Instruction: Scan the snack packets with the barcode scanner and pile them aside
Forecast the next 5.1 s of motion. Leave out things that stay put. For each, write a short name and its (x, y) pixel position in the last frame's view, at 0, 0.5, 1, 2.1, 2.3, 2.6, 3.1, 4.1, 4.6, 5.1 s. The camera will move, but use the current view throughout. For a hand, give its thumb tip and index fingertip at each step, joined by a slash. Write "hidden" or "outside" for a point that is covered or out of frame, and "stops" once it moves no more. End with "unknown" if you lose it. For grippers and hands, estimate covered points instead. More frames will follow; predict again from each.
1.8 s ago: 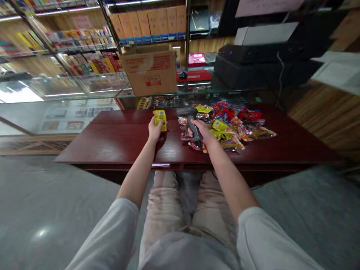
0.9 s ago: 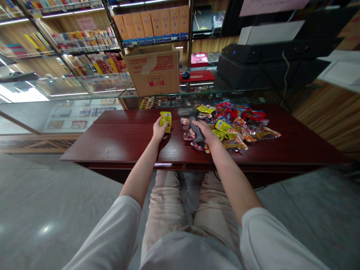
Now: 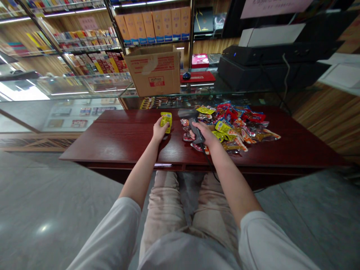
dark grey barcode scanner: (193, 120) (193, 120) (193, 119) (193, 120) (193, 120) (194, 120) (193, 120) (202, 115) (207, 113) (208, 113)
yellow snack packet: (166, 121) (167, 121) (167, 121) (167, 122) (167, 122) (163, 121) (156, 124) (131, 127) stops
left hand: (168, 123)/(165, 116) (169, 123)/(165, 117) (169, 123)/(165, 117) (169, 123)/(165, 117) (169, 123)/(166, 117) (165, 123)/(160, 114) (155, 125)/(155, 120) (147, 125)/(143, 123) (190, 127)/(183, 129) (189, 130)/(181, 125)
right hand: (192, 123)/(188, 125) (192, 123)/(189, 125) (192, 122)/(189, 124) (193, 122)/(190, 124) (192, 123)/(190, 123) (192, 122)/(190, 124) (193, 122)/(187, 125) (202, 115)/(200, 120) (208, 113)/(202, 116) (208, 114)/(203, 116)

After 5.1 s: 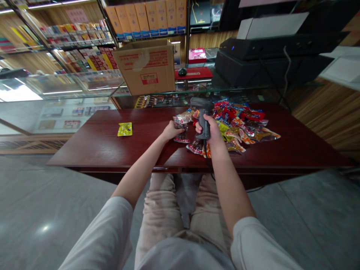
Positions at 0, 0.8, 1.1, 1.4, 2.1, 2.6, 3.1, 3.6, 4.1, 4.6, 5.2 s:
dark grey barcode scanner: (203, 113) (190, 121) (189, 122) (189, 123) (192, 119) (219, 127) (213, 127) (220, 126) (221, 126) (198, 119) (188, 122)
clear packet of dark meat: (182, 127) (158, 127) (159, 128) (160, 128) (151, 123) (142, 123) (136, 124) stops
orange-edged clear snack packet: hidden (177, 122) (177, 122) (177, 122) (177, 122) (177, 122) (177, 122) (184, 120) (177, 123) (155, 115) (147, 113)
left hand: (184, 131)/(177, 125) (160, 129)/(157, 122) (162, 130)/(159, 122) (162, 130)/(159, 122) (154, 127)/(145, 116) (137, 127)/(136, 127) (165, 125)/(165, 120) (184, 123)/(179, 120) (177, 127)/(171, 121) (158, 123)/(159, 117) (154, 121)/(146, 115)
right hand: (203, 114)/(198, 116) (188, 123)/(190, 125) (186, 125)/(187, 126) (185, 126)/(186, 126) (191, 123)/(190, 122) (216, 130)/(213, 129) (211, 129)/(208, 130) (221, 128)/(215, 127) (220, 128)/(215, 127) (197, 121)/(194, 123) (186, 124)/(185, 124)

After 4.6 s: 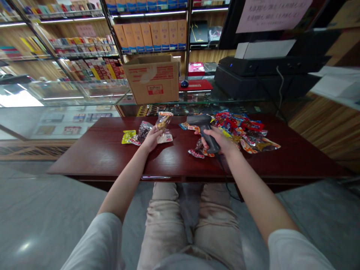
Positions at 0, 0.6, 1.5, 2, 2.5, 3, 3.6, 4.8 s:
dark grey barcode scanner: (204, 129) (193, 131) (237, 127) (242, 123) (243, 124) (224, 123) (186, 128) (226, 120)
orange-edged clear snack packet: (163, 124) (154, 122) (152, 129) (151, 133) stops
blue snack packet: (186, 126) (186, 126) (186, 126) (191, 126) (186, 129) (167, 122) (161, 122) (159, 133)
left hand: (164, 131)/(164, 126) (160, 129)/(151, 124) (153, 126)/(147, 120) (191, 128)/(186, 122) (190, 128)/(185, 127) (167, 120)/(166, 118) (161, 119)/(159, 119) (188, 125)/(185, 121)
right hand: (204, 131)/(200, 133) (192, 134)/(190, 134) (234, 122)/(230, 123) (237, 125)/(235, 126) (237, 125)/(235, 126) (221, 125)/(218, 126) (181, 131)/(182, 130) (222, 119)/(218, 121)

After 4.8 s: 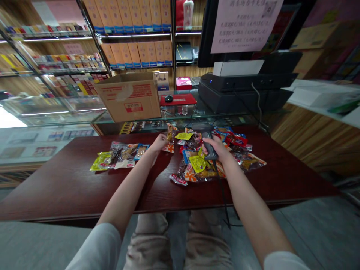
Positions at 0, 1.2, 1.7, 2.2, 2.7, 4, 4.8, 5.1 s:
dark grey barcode scanner: (207, 139) (198, 143) (194, 148) (192, 148) (205, 141) (210, 139) (193, 146) (190, 148)
orange-edged clear snack packet: (170, 138) (161, 140) (158, 136) (157, 136) (133, 142) (132, 147) stops
yellow snack packet: (183, 136) (183, 136) (183, 136) (183, 136) (183, 136) (180, 136) (147, 147) (143, 152)
left hand: (171, 143)/(167, 139) (166, 144)/(160, 137) (161, 136)/(156, 133) (160, 136)/(155, 131) (138, 143)/(134, 144) (181, 139)/(173, 134) (155, 145)/(151, 140) (157, 144)/(157, 140)
right hand: (202, 139)/(199, 139) (194, 146)/(192, 145) (191, 152)/(189, 151) (189, 153)/(189, 151) (200, 141)/(199, 141) (204, 140)/(202, 140) (190, 149)/(187, 149) (187, 152)/(184, 151)

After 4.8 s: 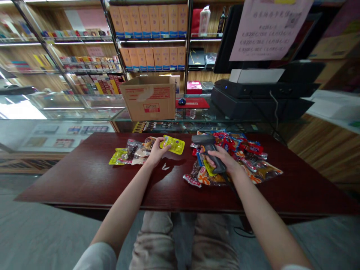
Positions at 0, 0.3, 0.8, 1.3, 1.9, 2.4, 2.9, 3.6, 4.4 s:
dark grey barcode scanner: (210, 149) (207, 150) (206, 152) (206, 152) (216, 144) (228, 143) (230, 142) (217, 144) (214, 145)
yellow snack packet: (173, 145) (171, 149) (174, 150) (174, 150) (157, 145) (164, 146) stops
clear packet of dark meat: hidden hidden hidden hidden (199, 145) (199, 145) (202, 143) (178, 134) (174, 136)
left hand: (171, 145)/(167, 140) (173, 144)/(172, 140) (174, 147)/(176, 144) (172, 147)/(176, 141) (154, 143)/(153, 139) (174, 142)/(173, 139) (200, 145)/(192, 144) (170, 129)/(166, 129) (168, 133)/(170, 133)
right hand: (207, 151)/(203, 151) (204, 154)/(200, 153) (202, 155)/(199, 154) (202, 156)/(201, 155) (212, 147)/(209, 147) (224, 140)/(223, 140) (224, 141)/(222, 142) (213, 146)/(210, 146) (211, 148)/(208, 147)

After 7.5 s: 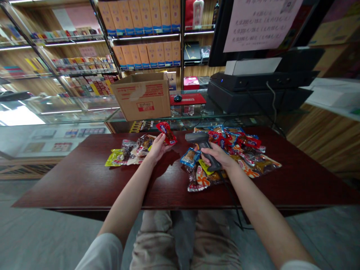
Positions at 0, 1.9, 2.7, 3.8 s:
dark grey barcode scanner: (204, 146) (239, 141) (206, 138) (201, 147)
red snack packet: (166, 134) (150, 144) stops
blue snack packet: (190, 157) (181, 149) (169, 131) (171, 135)
left hand: (167, 134)/(168, 133) (195, 164)/(199, 153) (169, 136)/(169, 133) (172, 145)/(170, 128)
right hand: (200, 150)/(198, 149) (236, 137)/(234, 140) (203, 137)/(198, 138) (197, 149)/(194, 150)

